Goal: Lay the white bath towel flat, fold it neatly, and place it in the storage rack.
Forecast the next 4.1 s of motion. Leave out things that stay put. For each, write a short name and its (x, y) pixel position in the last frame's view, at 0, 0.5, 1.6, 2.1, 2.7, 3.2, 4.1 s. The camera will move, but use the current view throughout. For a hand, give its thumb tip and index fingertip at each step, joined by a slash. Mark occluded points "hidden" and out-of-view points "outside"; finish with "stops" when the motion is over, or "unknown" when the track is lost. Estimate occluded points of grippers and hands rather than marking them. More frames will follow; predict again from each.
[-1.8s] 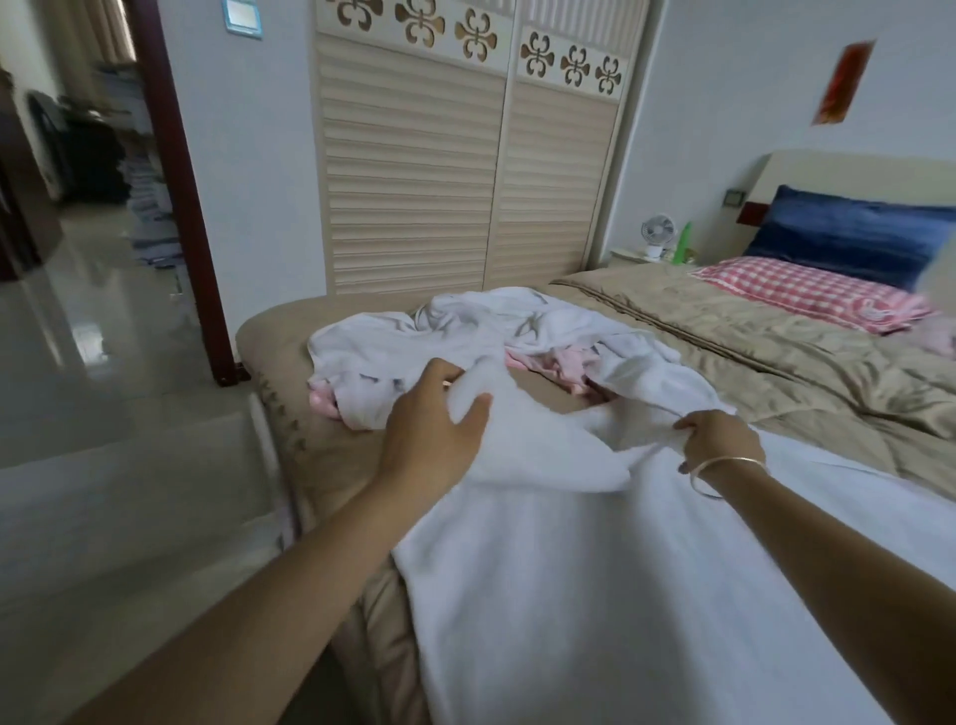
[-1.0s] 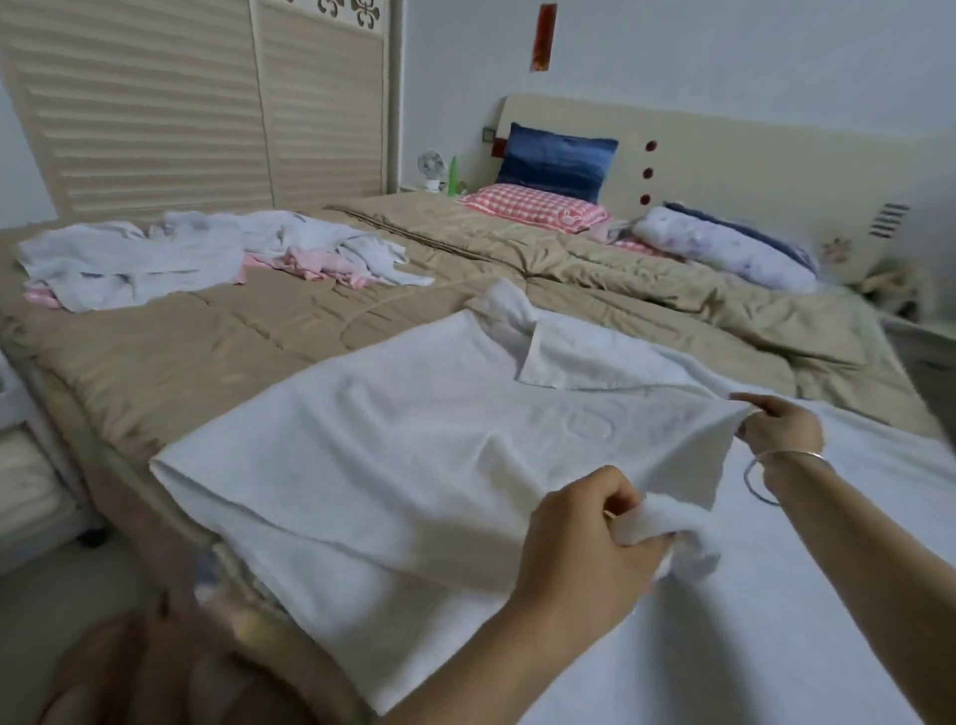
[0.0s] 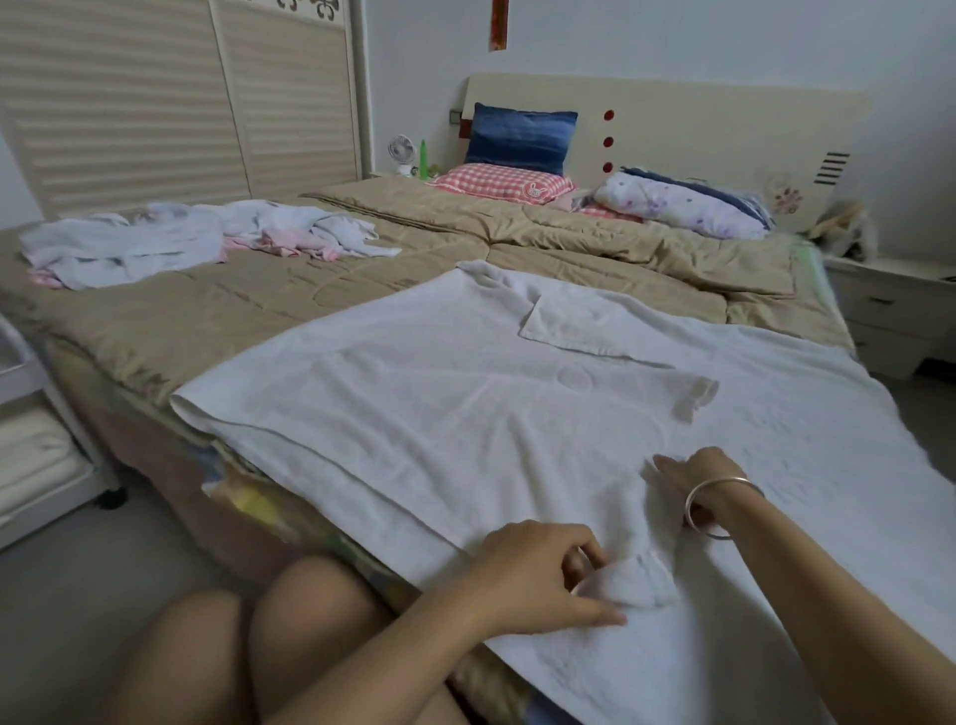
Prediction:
white bath towel: (560, 441) (573, 452) (653, 502) (664, 512) (663, 515) (652, 509) (658, 507)
left hand: (632, 613)/(608, 566) (646, 631)/(627, 596) outside outside outside outside (263, 502)/(304, 462)
right hand: (660, 457)/(694, 477) (670, 484)/(664, 505) outside outside outside outside (460, 611)/(480, 576)

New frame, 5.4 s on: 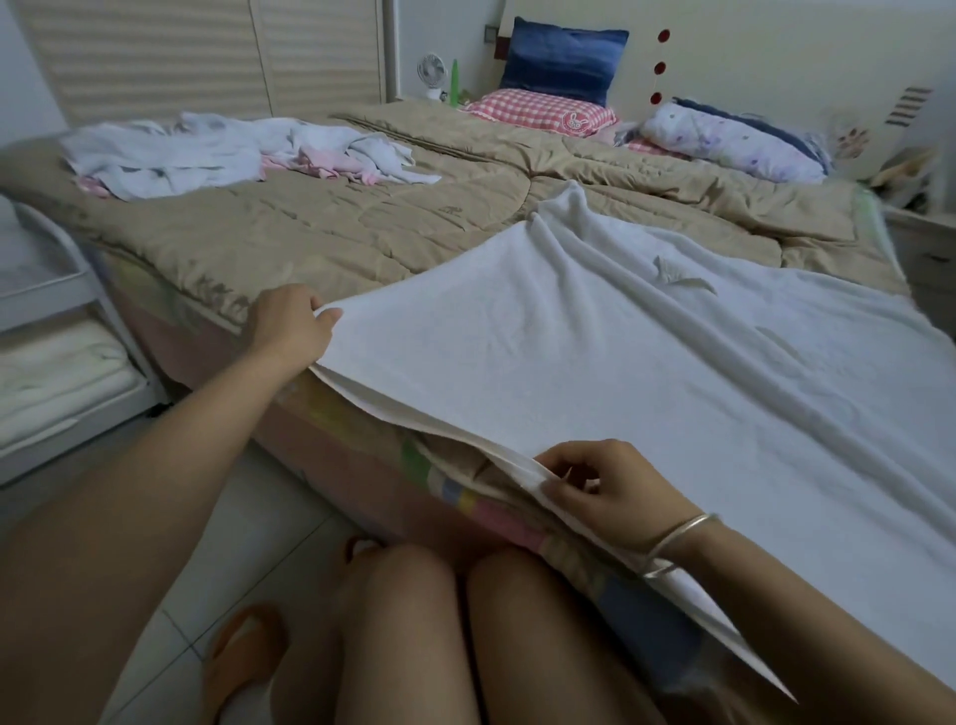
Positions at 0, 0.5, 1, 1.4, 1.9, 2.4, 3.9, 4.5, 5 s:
white bath towel: (657, 381) (631, 373) (604, 337) (655, 309) (700, 328) (744, 315) (782, 301) (790, 386) (822, 406)
left hand: (335, 306)/(321, 326) (340, 320)/(343, 305) (529, 279)/(543, 274) (625, 267)/(636, 266) (752, 267)/(758, 261) (757, 270)/(755, 268) (930, 400)/(920, 390) outside outside
right hand: (546, 480)/(525, 478) (533, 370)/(523, 355) (657, 262)/(646, 266) (714, 261)/(722, 280) (913, 294)/(918, 314) (893, 313)/(891, 330) (954, 352)/outside (940, 376)/(939, 401) outside

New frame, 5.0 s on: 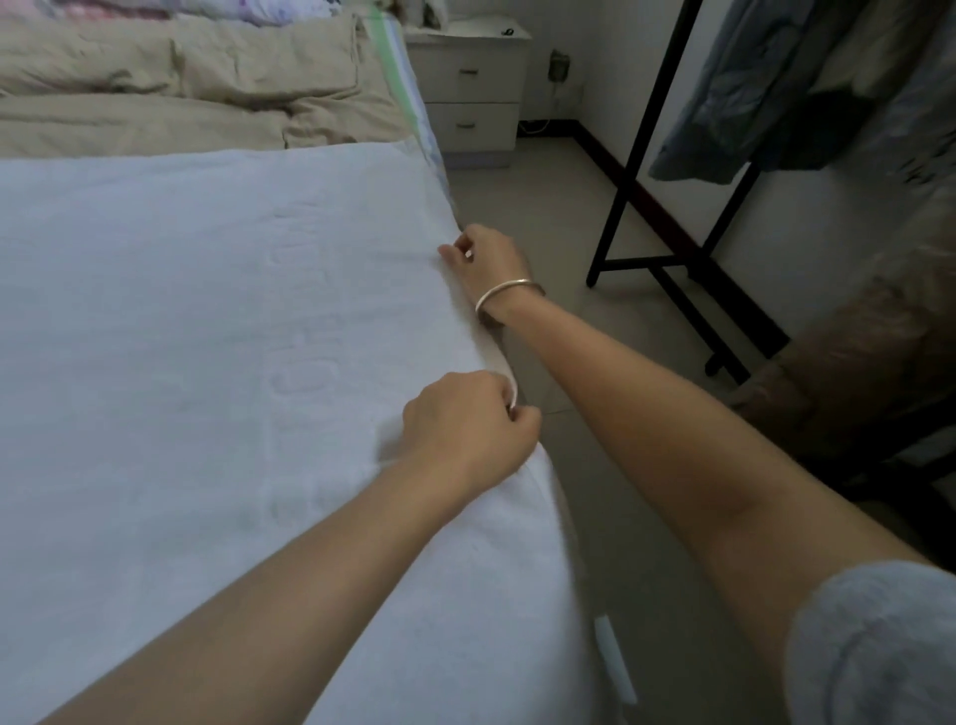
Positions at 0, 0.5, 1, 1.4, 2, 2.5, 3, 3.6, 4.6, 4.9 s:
white bath towel: (246, 404) (204, 397) (169, 362) (110, 418) outside outside outside (69, 280) (127, 255) (123, 254)
left hand: (517, 402)/(492, 424) (528, 404)/(532, 405) (340, 351)/(336, 307) outside/(17, 389) outside unknown
right hand: (445, 245)/(459, 257) (465, 280)/(478, 292) (456, 227)/(460, 251) (277, 264)/(288, 236) outside outside outside (117, 213)/(141, 192) (150, 193)/(146, 172) (221, 164)/(214, 145)

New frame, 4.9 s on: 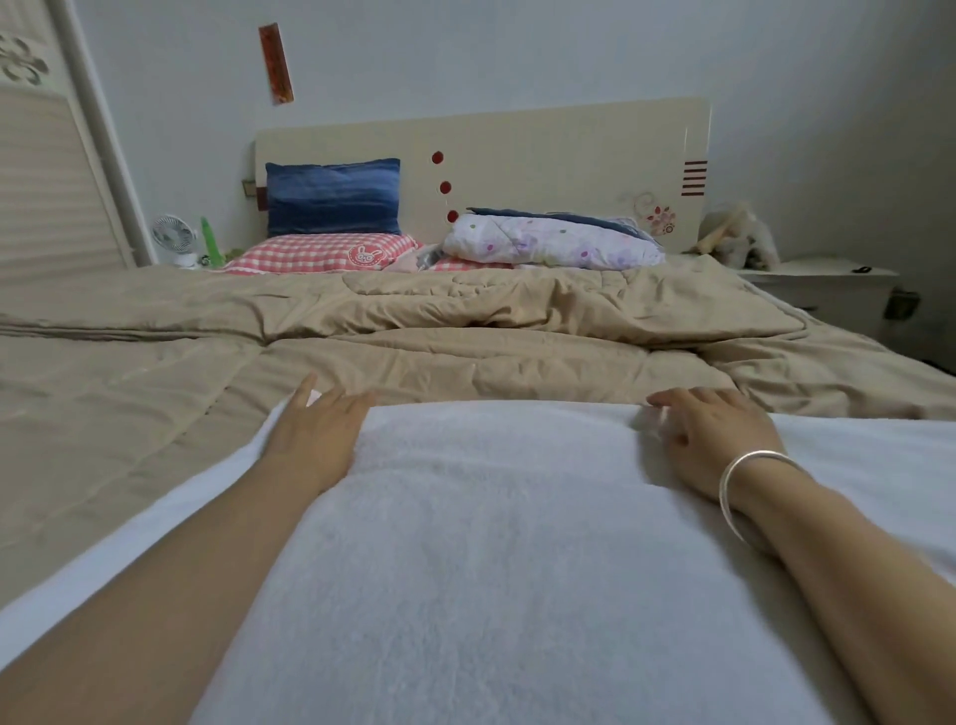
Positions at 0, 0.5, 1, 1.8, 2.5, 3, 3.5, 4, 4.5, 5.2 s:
white bath towel: (500, 561) (516, 575) (482, 611) hidden hidden hidden hidden hidden hidden hidden
left hand: (350, 435)/(369, 383) (324, 414)/(332, 407) (326, 419)/(331, 399) outside outside unknown
right hand: (670, 429)/(649, 398) (661, 402)/(668, 389) (586, 564)/(600, 579) outside unknown

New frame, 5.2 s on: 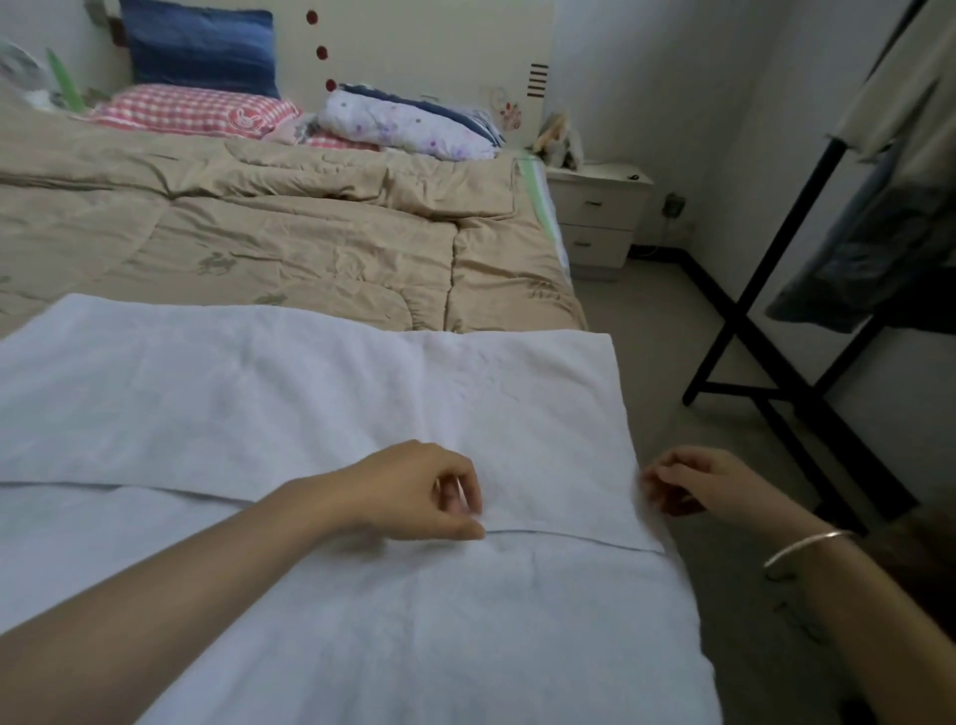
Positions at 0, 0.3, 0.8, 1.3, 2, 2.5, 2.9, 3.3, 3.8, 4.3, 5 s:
white bath towel: (321, 493) (321, 501) (330, 488) (333, 502) (271, 526) (302, 519) (133, 584) (68, 617) (149, 493) (275, 404) (292, 396)
left hand: (484, 533)/(479, 510) (532, 523)/(535, 492) (516, 454)/(520, 430) (513, 490)/(498, 420) (15, 539)/(58, 460) outside outside outside outside (39, 344)/(35, 336) outside
right hand: (663, 467)/(647, 483) (603, 366)/(599, 390) (574, 339)/(599, 355) (593, 346)/(620, 341) (369, 448)/(391, 408) outside/(70, 599) outside outside (359, 527)/(348, 509) (370, 327)/(374, 326) (155, 521)/(179, 472)

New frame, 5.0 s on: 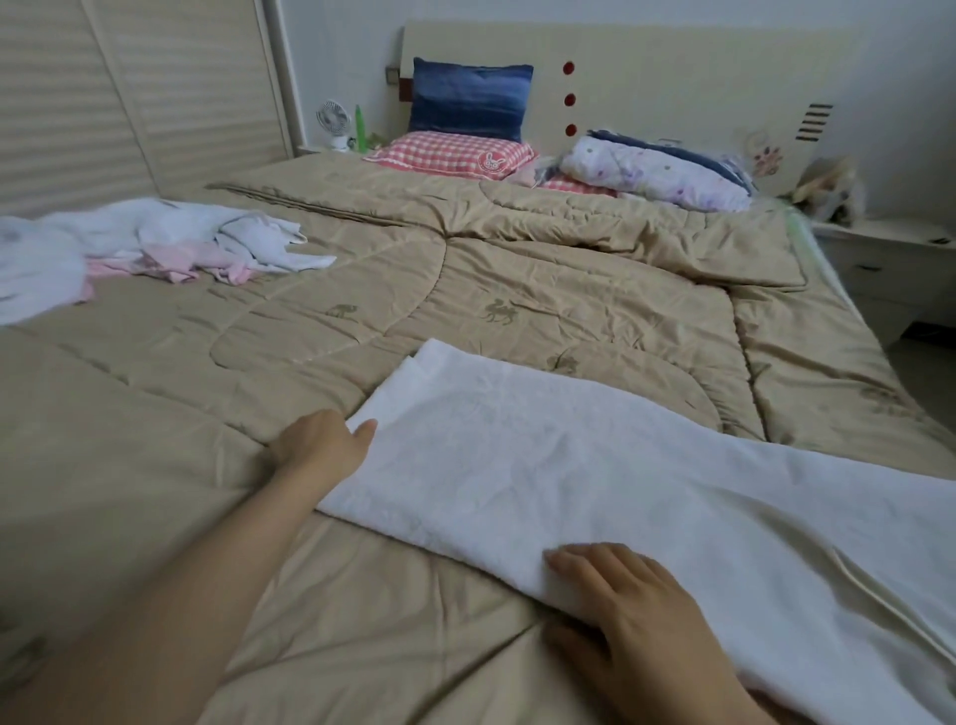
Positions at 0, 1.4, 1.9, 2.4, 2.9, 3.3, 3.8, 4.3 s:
white bath towel: (635, 501) (439, 596) outside (534, 629) (553, 647) (526, 636) (538, 674) outside
left hand: (369, 412)/(328, 435) (537, 589)/(600, 553) outside (772, 608)/(798, 615) (896, 660)/(811, 611) (801, 680)/(751, 589) outside/(819, 629) (644, 583)/(684, 587)
right hand: (547, 639)/(547, 574) outside outside outside outside outside outside outside

